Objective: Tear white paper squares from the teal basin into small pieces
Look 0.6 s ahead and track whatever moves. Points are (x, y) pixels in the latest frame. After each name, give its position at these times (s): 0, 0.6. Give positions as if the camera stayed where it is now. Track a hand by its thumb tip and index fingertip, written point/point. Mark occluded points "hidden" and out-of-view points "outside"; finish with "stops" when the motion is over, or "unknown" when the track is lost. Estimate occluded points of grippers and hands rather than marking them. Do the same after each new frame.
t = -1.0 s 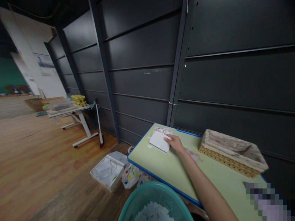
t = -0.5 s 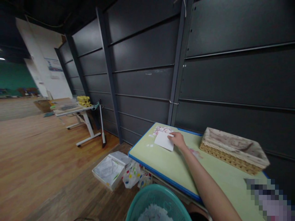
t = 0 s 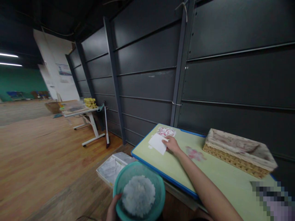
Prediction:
white square card: (158, 143) (150, 149)
left hand: (127, 192)/(130, 190) (121, 189)/(125, 186)
right hand: (162, 141)/(163, 140) (154, 144)/(154, 144)

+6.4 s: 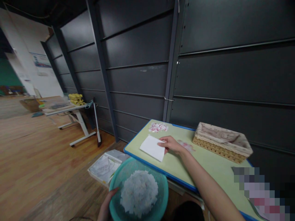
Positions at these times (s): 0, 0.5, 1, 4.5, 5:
white square card: (153, 148) (161, 139) (160, 139) (157, 144) (157, 145)
right hand: (158, 145)/(157, 144) (167, 137)/(165, 136) (165, 137)/(162, 135) (163, 139)/(160, 138) (163, 138)/(160, 137)

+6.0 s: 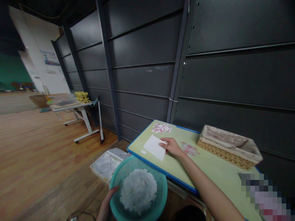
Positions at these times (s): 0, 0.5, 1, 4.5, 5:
white square card: (155, 147) (163, 138) (162, 142) (166, 136) (157, 139)
right hand: (159, 144)/(158, 142) (169, 135)/(167, 133) (168, 138)/(165, 136) (172, 133)/(171, 131) (161, 136)/(160, 135)

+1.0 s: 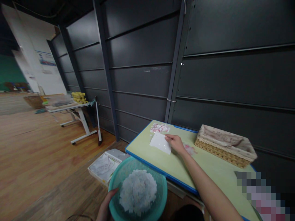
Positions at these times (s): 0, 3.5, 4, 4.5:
white square card: (160, 142) (164, 136) (156, 139) (156, 143)
right hand: (166, 138)/(163, 137) (170, 133)/(169, 131) (160, 136)/(158, 135) (159, 139)/(159, 138)

